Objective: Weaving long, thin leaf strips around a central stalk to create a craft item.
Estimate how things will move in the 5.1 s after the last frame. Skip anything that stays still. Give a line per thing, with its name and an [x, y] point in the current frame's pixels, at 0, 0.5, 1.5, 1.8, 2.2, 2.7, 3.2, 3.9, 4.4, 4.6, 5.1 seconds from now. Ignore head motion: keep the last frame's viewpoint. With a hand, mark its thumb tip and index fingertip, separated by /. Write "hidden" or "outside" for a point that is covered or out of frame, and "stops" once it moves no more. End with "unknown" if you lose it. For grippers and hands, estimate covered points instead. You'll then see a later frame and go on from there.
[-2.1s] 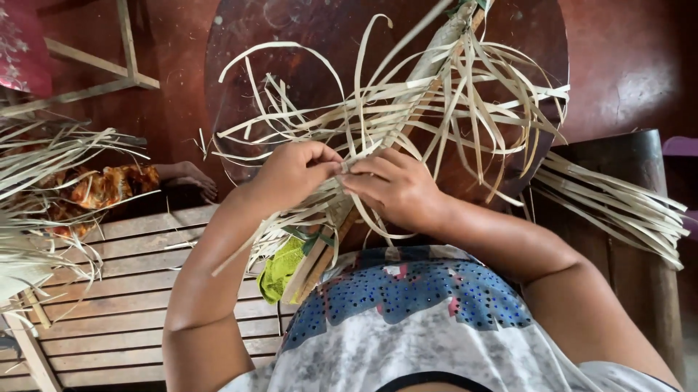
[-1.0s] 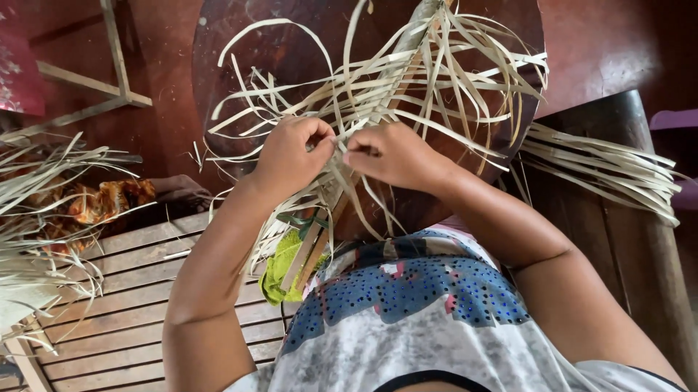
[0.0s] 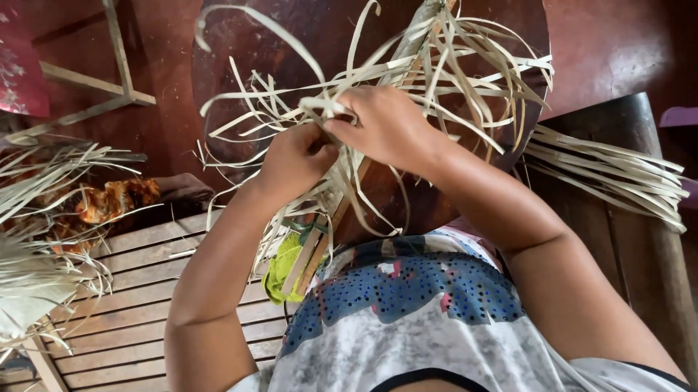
stalk with woven leaf strips: [356, 135] [361, 134] stops
left hand: [332, 149]/[322, 157] [337, 146]/[337, 152] [339, 143]/[324, 145] [342, 142]/[336, 153] [338, 140]/[330, 145] [353, 138]/[346, 142] [347, 136]/[344, 142] [350, 134]/[338, 151] [349, 131]/[353, 132] [352, 138]/[335, 146] [359, 130]/[334, 146]
right hand: [334, 129]/[348, 132] [361, 171]/[361, 166] [348, 124]/[348, 137] [360, 73]/[349, 90] [362, 114]/[362, 115] [370, 163]/[361, 158] [362, 157]/[394, 167] [371, 83]/[366, 91] [348, 109]/[369, 110] [363, 152]/[382, 148] [379, 145]/[392, 137]

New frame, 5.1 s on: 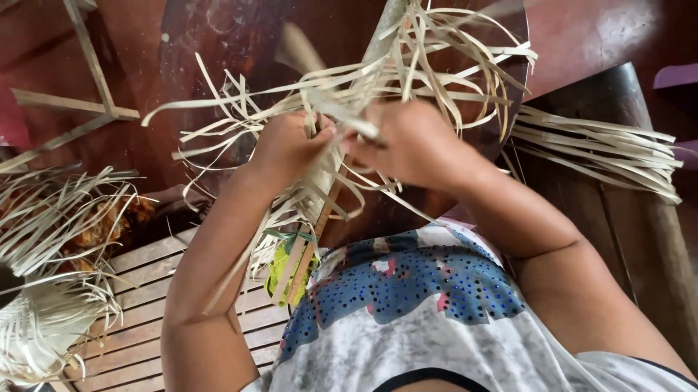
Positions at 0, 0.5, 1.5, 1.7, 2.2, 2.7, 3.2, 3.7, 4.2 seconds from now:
stalk with woven leaf strips: [341, 135] [347, 131] [341, 132] [336, 127] [321, 155] [324, 147] [327, 143] [329, 125] [339, 119]
left hand: [337, 135]/[314, 153] [342, 137]/[331, 150] [280, 14]/[288, 19] outside/[232, 35] [300, 182]/[295, 170] [288, 181]/[290, 180] [293, 183]/[291, 178] [310, 150]/[304, 159] [315, 156]/[307, 152]
right hand: [357, 151]/[371, 140] [349, 123]/[355, 137] [392, 216]/[347, 206] [416, 238]/[392, 229] [324, 194]/[320, 188] [298, 180]/[299, 162] [304, 175]/[304, 164] [351, 156]/[348, 139] [358, 143]/[349, 133]

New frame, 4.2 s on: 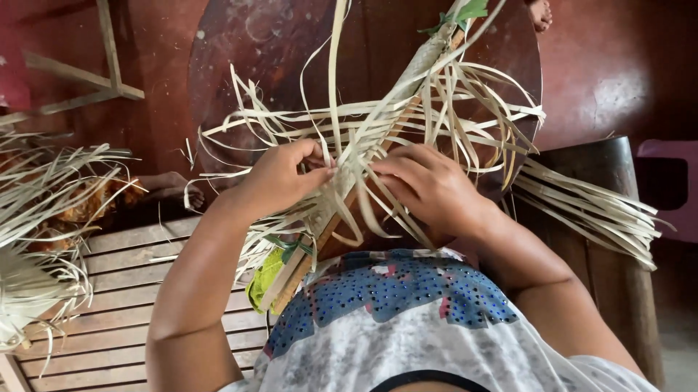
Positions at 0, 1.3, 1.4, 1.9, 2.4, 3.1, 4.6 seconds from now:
left hand: [333, 180]/[324, 174] [339, 182]/[333, 174] [357, 182]/[362, 169] [353, 176]/[345, 172] [339, 144]/[346, 130] [333, 111]/[342, 90] [248, 219]/[251, 209]
right hand: [378, 177]/[371, 167] [629, 326]/[606, 313] [501, 241]/[468, 226] [369, 179]/[373, 174] [379, 146]/[369, 143] [364, 141]/[375, 149] [386, 221]/[364, 214]

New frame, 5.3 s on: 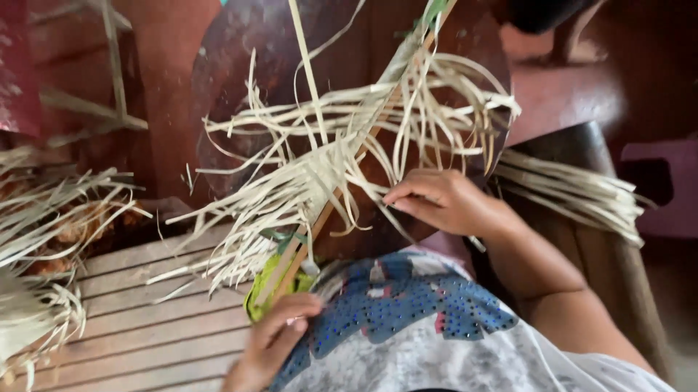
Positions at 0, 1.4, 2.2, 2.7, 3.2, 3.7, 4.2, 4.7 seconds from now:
single long pale leaf strip: hidden hidden [476, 223] [469, 295] [411, 286] [471, 179] [467, 155] [279, 223]
left hand: [295, 326]/[312, 315] [284, 267]/[269, 253] [259, 361]/[256, 343] [451, 318]/[451, 314] [268, 388]/[269, 375] [337, 269]/[314, 285] [207, 276]/[225, 280] [357, 254]/[356, 199]
right hand: [398, 207]/[386, 204] [395, 247]/[385, 230] [429, 272]/[428, 262] [492, 295]/[485, 296] [570, 176]/[572, 173] [354, 253]/[363, 256] [444, 139]/[441, 159] [356, 205]/[355, 222]

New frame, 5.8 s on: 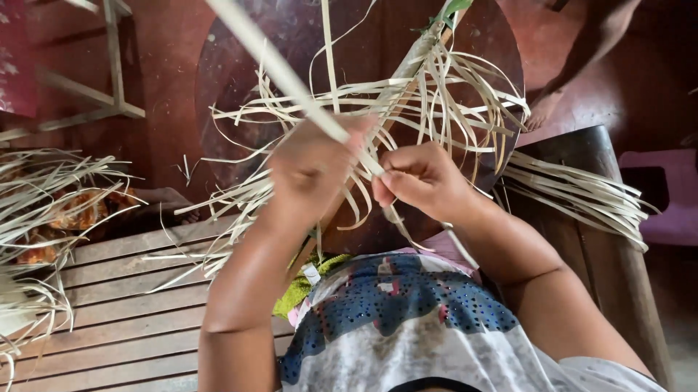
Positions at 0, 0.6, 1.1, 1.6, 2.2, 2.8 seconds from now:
single long pale leaf strip: [322, 118] [312, 148] [278, 184] [326, 219] [383, 247] [382, 250]
left hand: [358, 139]/[374, 143] [400, 177]/[419, 147] [178, 171]/[239, 173] [267, 237]/[297, 211] [376, 261]/[376, 232] [376, 267]/[373, 245]
right hand: [382, 184]/[383, 204] [398, 187]/[400, 201] [433, 191]/[424, 202] [411, 205]/[404, 203] [388, 245]/[383, 236] [390, 248]/[383, 238]

